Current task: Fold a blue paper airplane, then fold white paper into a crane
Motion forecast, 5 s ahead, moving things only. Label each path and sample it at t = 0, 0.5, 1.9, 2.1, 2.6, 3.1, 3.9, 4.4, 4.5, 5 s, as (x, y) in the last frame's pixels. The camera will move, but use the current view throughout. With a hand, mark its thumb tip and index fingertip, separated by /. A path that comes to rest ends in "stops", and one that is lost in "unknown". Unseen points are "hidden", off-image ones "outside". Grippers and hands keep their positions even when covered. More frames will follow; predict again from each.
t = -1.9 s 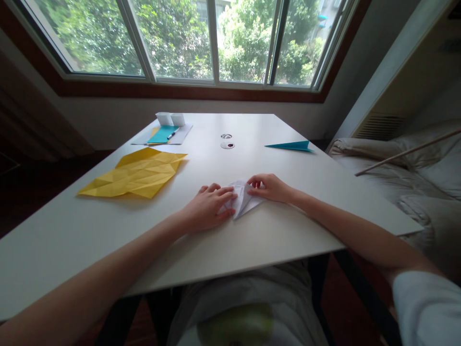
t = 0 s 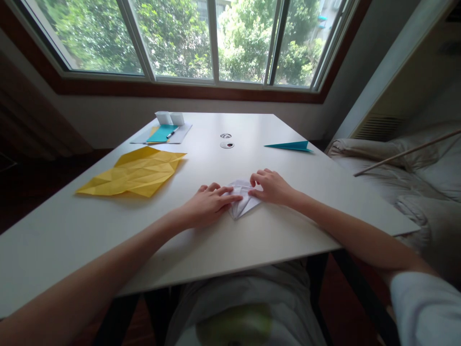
white origami paper: (241, 197) (239, 197) (235, 192) (235, 192) (233, 193) (231, 192) (238, 192) stops
left hand: (231, 203)/(243, 199) (231, 204)/(242, 199) (225, 201)/(234, 194) (225, 200)/(234, 194) (226, 201)/(236, 195) (232, 214)/(239, 206) (235, 220)/(244, 212) stops
right hand: (250, 192)/(253, 187) (242, 203)/(246, 198) (252, 212)/(243, 217) (250, 213)/(242, 216) (249, 208)/(240, 211) (249, 201)/(238, 199) (251, 188)/(244, 187) (251, 192)/(241, 187) (250, 200)/(241, 198) (248, 193)/(239, 188)

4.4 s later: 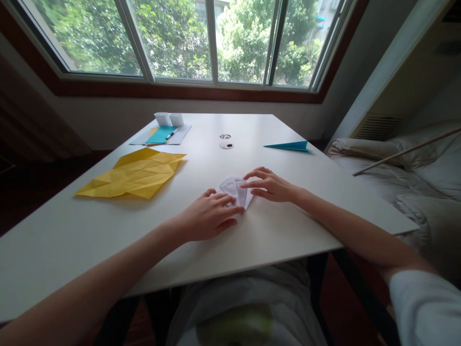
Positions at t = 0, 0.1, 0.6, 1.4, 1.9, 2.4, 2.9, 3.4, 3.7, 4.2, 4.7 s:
white origami paper: (238, 192) (237, 193) (238, 193) (241, 194) (245, 197) (241, 188) (242, 180) (242, 188) (242, 193) (243, 194) (239, 198)
left hand: (235, 221)/(245, 212) (235, 221)/(245, 212) (237, 223)/(243, 213) (232, 209)/(236, 208) (233, 210)/(238, 208) (225, 198)/(223, 181) (226, 187)/(224, 190) (223, 195)/(226, 194) (225, 204)/(229, 204) (226, 208)/(231, 210) (232, 221)/(246, 218)
right hand: (251, 193)/(241, 187) (250, 201)/(241, 199) (248, 194)/(239, 189) (246, 190)/(245, 178) (247, 191)/(252, 181) (250, 185)/(249, 182) (254, 180)/(256, 178) (255, 188)/(254, 186) (256, 196)/(252, 193) (258, 197)/(247, 189) (256, 193)/(244, 188)

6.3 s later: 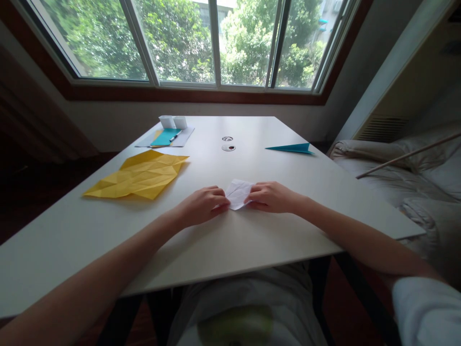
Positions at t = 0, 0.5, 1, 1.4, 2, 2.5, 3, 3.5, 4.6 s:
left hand: (228, 207)/(231, 208) (228, 203)/(230, 209) (217, 199)/(225, 201) (239, 221)/(242, 213) (247, 232)/(249, 213) (246, 233)/(248, 213) (246, 231)/(246, 212) (246, 232)/(244, 209) (246, 227)/(240, 203)
right hand: (251, 205)/(246, 205) (250, 202)/(254, 204) (251, 197)/(258, 203) (250, 196)/(252, 197) (249, 195)/(247, 194) stops

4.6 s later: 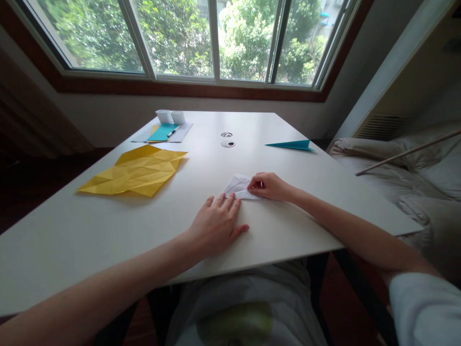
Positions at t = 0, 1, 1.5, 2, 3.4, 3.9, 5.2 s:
white origami paper: (241, 188) (242, 188) (243, 188) (237, 196) (252, 201) stops
left hand: (247, 224)/(240, 200) (248, 222)/(241, 201) (243, 217)/(239, 198) (231, 200)/(228, 196) (243, 220)/(246, 200) stops
right hand: (252, 191)/(250, 191) (251, 200)/(250, 190) (259, 201)/(250, 189) (248, 209)/(239, 202) (252, 193)/(254, 185) (247, 191)/(252, 185) (258, 203)/(247, 200)

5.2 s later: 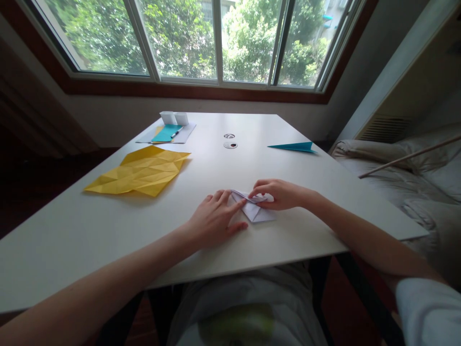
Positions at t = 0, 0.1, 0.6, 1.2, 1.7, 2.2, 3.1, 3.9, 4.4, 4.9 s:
white origami paper: (253, 206) (253, 206) (252, 207) (252, 207) (248, 213) (249, 212) (252, 218) (252, 218) (252, 218) (252, 210)
left hand: (246, 223)/(247, 199) (246, 224)/(247, 199) (245, 225)/(247, 201) (246, 225)/(244, 200) (243, 215)/(244, 198) (238, 219)/(252, 217) (241, 225)/(256, 226) (242, 227)/(256, 226) (244, 226)/(256, 225) (243, 218)/(254, 216)
right hand: (260, 204)/(250, 201) (261, 204)/(249, 201) (264, 206)/(254, 206) (264, 207)/(257, 209) (260, 210)/(252, 213) (256, 209)/(252, 200) (253, 192)/(255, 190) (249, 189)/(254, 188) (250, 189)/(254, 183) (250, 190)/(258, 186)

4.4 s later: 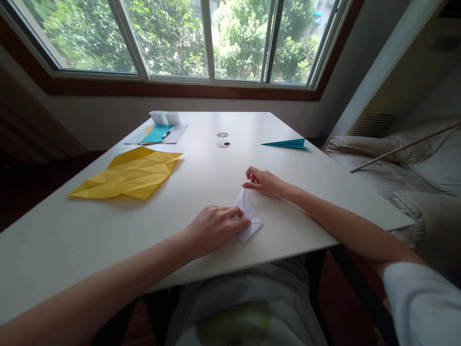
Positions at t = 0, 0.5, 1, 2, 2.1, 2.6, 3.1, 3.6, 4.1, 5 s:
white origami paper: (246, 216) (245, 208) (244, 209) (246, 209) (246, 209) (235, 198) (234, 197) (232, 192) stops
left hand: (237, 225)/(249, 223) (236, 217)/(248, 214) (236, 219)/(246, 212) (237, 229)/(247, 219) (237, 229)/(247, 219) (231, 213)/(238, 205) (224, 208)/(231, 201) (227, 209)/(229, 203) (227, 202)/(230, 206) (226, 198)/(227, 196)
right hand: (243, 188)/(247, 181) (243, 189)/(251, 184) (253, 211)/(262, 199) (240, 190)/(254, 188) (240, 187)/(254, 185) (249, 185)/(249, 184) (247, 207)/(241, 199) (243, 197)/(240, 198) (244, 203)/(243, 203) (242, 196)/(243, 195)

